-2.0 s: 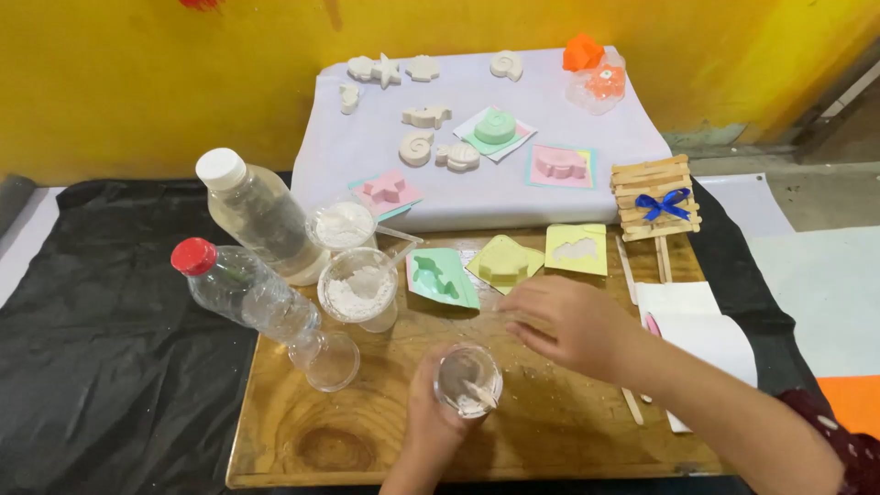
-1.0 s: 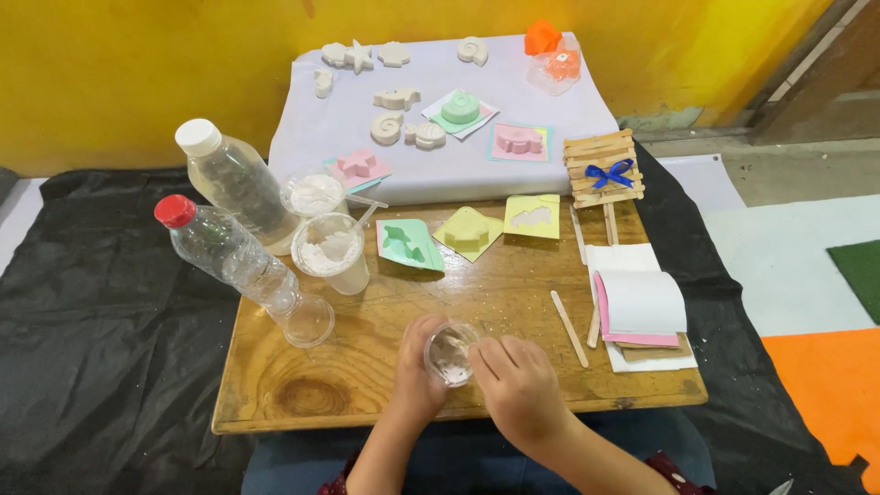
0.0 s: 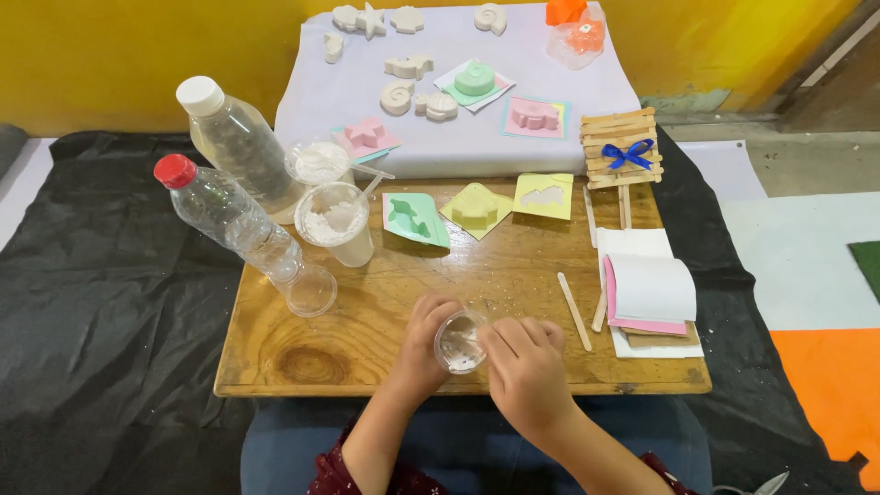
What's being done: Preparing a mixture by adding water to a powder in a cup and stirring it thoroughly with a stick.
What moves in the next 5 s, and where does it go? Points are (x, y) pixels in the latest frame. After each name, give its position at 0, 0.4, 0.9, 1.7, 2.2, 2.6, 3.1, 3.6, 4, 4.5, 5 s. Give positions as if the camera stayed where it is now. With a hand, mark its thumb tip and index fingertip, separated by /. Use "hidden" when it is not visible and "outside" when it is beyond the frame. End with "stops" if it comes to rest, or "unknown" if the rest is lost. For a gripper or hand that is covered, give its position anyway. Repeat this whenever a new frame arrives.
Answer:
small clear plastic mixing cup: (462, 342) (458, 344) (462, 345) (461, 341) (463, 343) (458, 345) (457, 341) (453, 338) (452, 335) (442, 321) (444, 310)
wooden stirring stick: (470, 340) (466, 335) (471, 330) (471, 337) (470, 346) (459, 331) (465, 328) (459, 329) (460, 330) (448, 326) (454, 308)
left hand: (473, 330)/(466, 313) (473, 337)/(465, 313) (482, 350)/(467, 312) (478, 340)/(465, 309) (481, 342)/(466, 311) (471, 334)/(463, 312) (467, 333)/(459, 310) (471, 341)/(457, 307) (467, 334)/(452, 302) (456, 318)/(442, 296) (403, 363)/(342, 290)
right hand: (496, 340)/(481, 339) (487, 331)/(479, 339) (505, 323)/(491, 337) (491, 334)/(492, 347) (515, 346)/(488, 351) (499, 332)/(475, 341) (497, 321)/(479, 329) (502, 334)/(471, 335) (506, 328)/(473, 330) (478, 325)/(461, 318) (561, 306)/(552, 287)

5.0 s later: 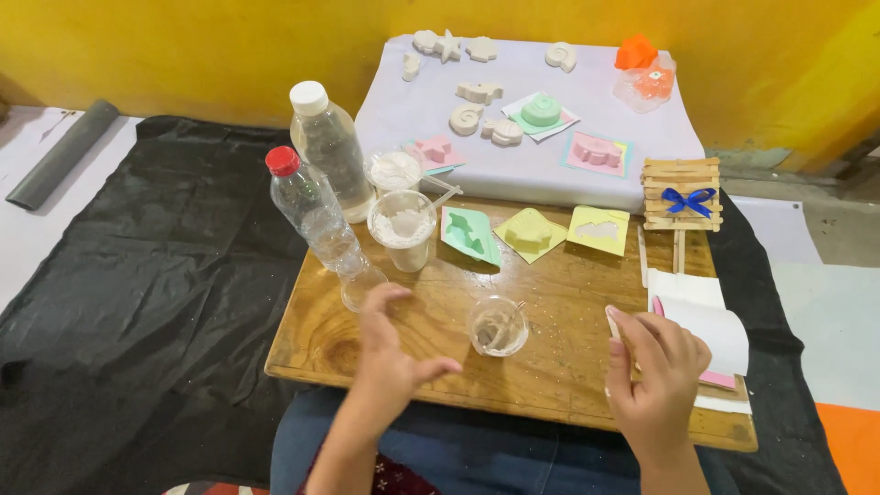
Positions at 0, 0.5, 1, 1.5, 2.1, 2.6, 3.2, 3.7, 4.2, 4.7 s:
clear ribbed water bottle with red neck ring: (318, 219) (315, 213) (302, 294) (441, 382) (485, 396) (440, 363) (386, 329) (382, 318) stops
red bottle cap: (282, 161) (282, 156) (297, 283) (555, 364) (545, 382) (593, 309) (580, 310) stops
left hand: (460, 367)/(405, 290) (340, 204)/(288, 186) (366, 292)/(256, 268) (468, 411)/(476, 343) (487, 441)/(490, 351) (445, 403)/(447, 320) (401, 337)/(420, 286) (380, 309)/(434, 285) (379, 299)/(439, 284) (384, 295)/(439, 283)
right hand: (618, 337)/(610, 317) (615, 350)/(602, 338) (623, 347)/(608, 329) (539, 375)/(547, 361) (540, 392)/(534, 383) (587, 315)/(583, 298) (572, 319)/(568, 306) stops

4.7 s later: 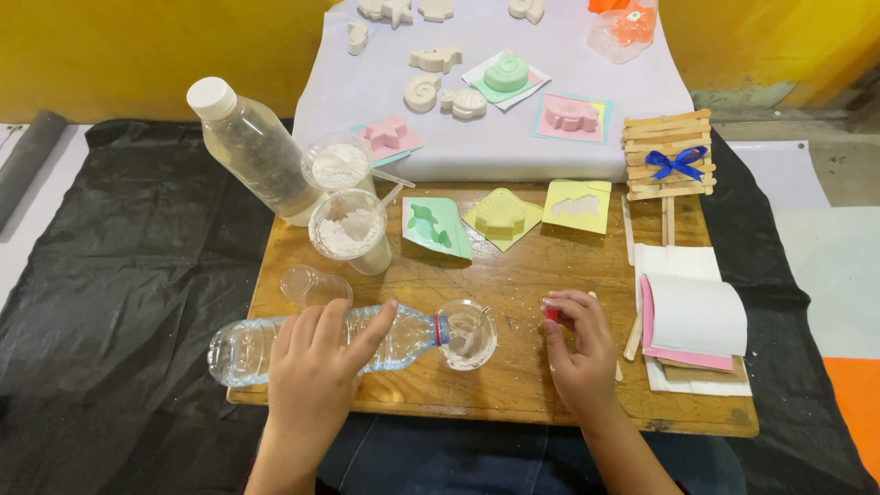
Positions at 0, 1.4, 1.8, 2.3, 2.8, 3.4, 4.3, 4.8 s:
small clear plastic mixing cup: (466, 336) (466, 336) (466, 336) (466, 336) (466, 336) (466, 336) (463, 359) (469, 363)
wooden stirring stick: (474, 331) (474, 331) (474, 331) (474, 331) (474, 331) (474, 331) (476, 363) (478, 358)
clear ribbed water bottle with red neck ring: (326, 345) (384, 367) (388, 394) (389, 424) (171, 289) (245, 231) stops
red bottle cap: (551, 313) (464, 373) (447, 400) (443, 419) (57, 246) (183, 175) stops
left hand: (329, 322)/(388, 303) (406, 404)/(389, 321) (417, 425)/(403, 340) (421, 454)/(401, 366) (202, 272)/(75, 260) (266, 229)/(192, 178) (487, 366)/(469, 323) (490, 370)/(472, 330)
right hand: (548, 319)/(544, 307) (475, 375)/(457, 348) (451, 409)/(440, 371) (415, 465)/(460, 398) (574, 342)/(547, 302) (536, 335)/(528, 316) (505, 364)/(496, 373) (505, 348)/(501, 364)

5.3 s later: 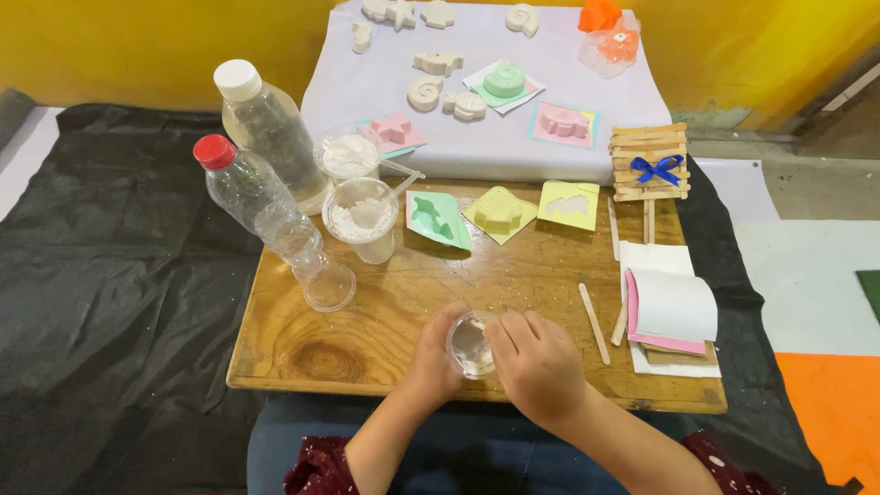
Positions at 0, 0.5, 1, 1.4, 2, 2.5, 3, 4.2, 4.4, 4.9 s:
small clear plastic mixing cup: (474, 344) (475, 345) (476, 348) (478, 347) (473, 347) (474, 347) (475, 346) (454, 322) stops
wooden stirring stick: (481, 348) (482, 352) (481, 344) (485, 346) (464, 348) (469, 345) (475, 350) (450, 312) (469, 324) (451, 321)
left hand: (484, 352)/(474, 315) (487, 349)/(476, 317) (487, 349)/(478, 322) (489, 349)/(480, 322) (482, 349)/(475, 323) (487, 351)/(476, 318) (488, 353)/(478, 320) (478, 340)/(453, 299) (479, 340)/(455, 300) (474, 321)/(455, 307)
right hand: (503, 324)/(494, 328) (502, 350)/(493, 351) (500, 349)/(493, 346) (510, 354)/(498, 350) (496, 355)/(474, 352) (484, 348)/(479, 350) (495, 346)/(492, 348) (481, 314)/(467, 312) (494, 319)/(485, 316) (463, 309)/(464, 314)

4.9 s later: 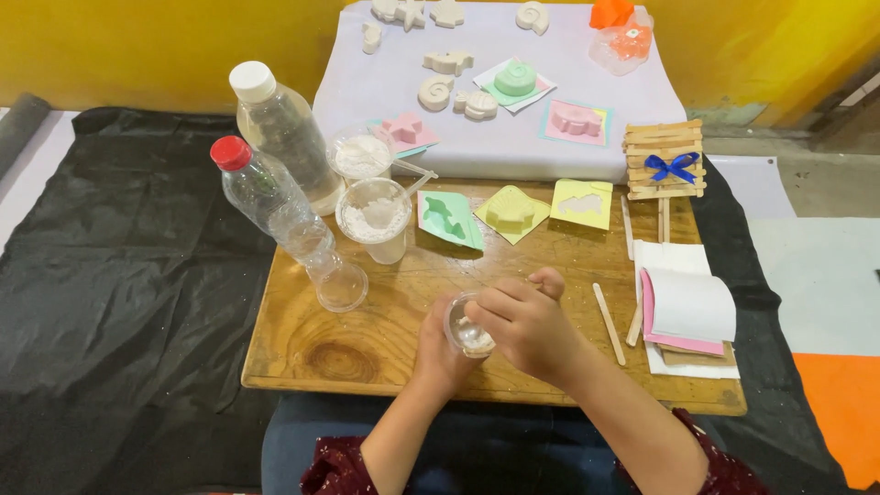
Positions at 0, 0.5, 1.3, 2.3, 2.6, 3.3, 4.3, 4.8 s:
small clear plastic mixing cup: (472, 325) (472, 327) (481, 340) (491, 342) (498, 353) (499, 355) (489, 356) (492, 359)
wooden stirring stick: (465, 322) (484, 327) hidden (501, 321) (509, 348) (511, 369) (492, 359) (500, 366)
left hand: (487, 322)/(468, 307) (489, 331)/(475, 306) (499, 336)/(484, 314) (502, 343)/(490, 319) (507, 344)/(497, 327) (504, 337)/(493, 324) (504, 354)/(492, 327) (500, 345)/(490, 331)
right hand: (477, 309)/(478, 315) (505, 318)/(504, 330) (480, 304)/(476, 307) (540, 310)/(538, 329) (541, 353)/(551, 369) (531, 386)/(549, 405) (542, 357)/(532, 371) (571, 367)/(552, 385)

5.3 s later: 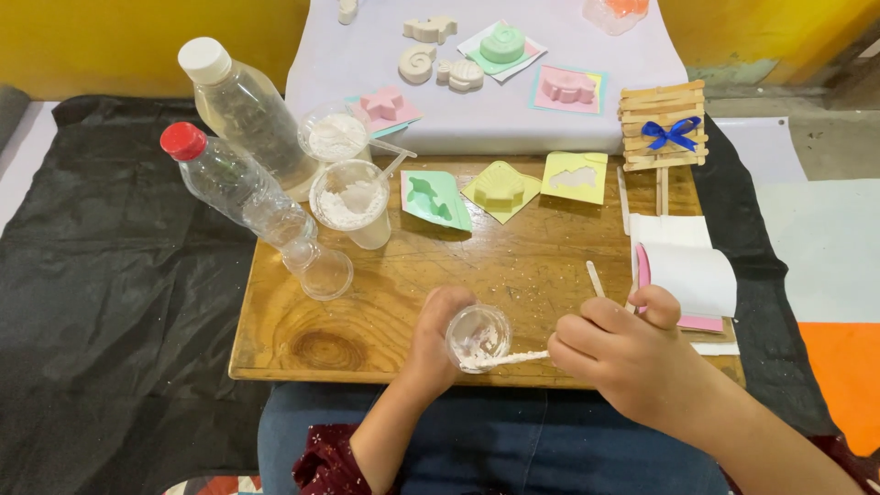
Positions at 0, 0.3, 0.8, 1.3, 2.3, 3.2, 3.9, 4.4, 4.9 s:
wooden stirring stick: (512, 359) (487, 352) (469, 345) (473, 346) (504, 363) (490, 340) (490, 315) (494, 318) (483, 362)
right hand: (607, 327)/(579, 352) (562, 349)/(535, 361) (500, 353)/(503, 370) (501, 358)/(510, 371) (554, 359)/(568, 384) (518, 343)/(535, 364) (545, 317)/(543, 333) (543, 321)/(550, 343) (505, 381)/(523, 395)

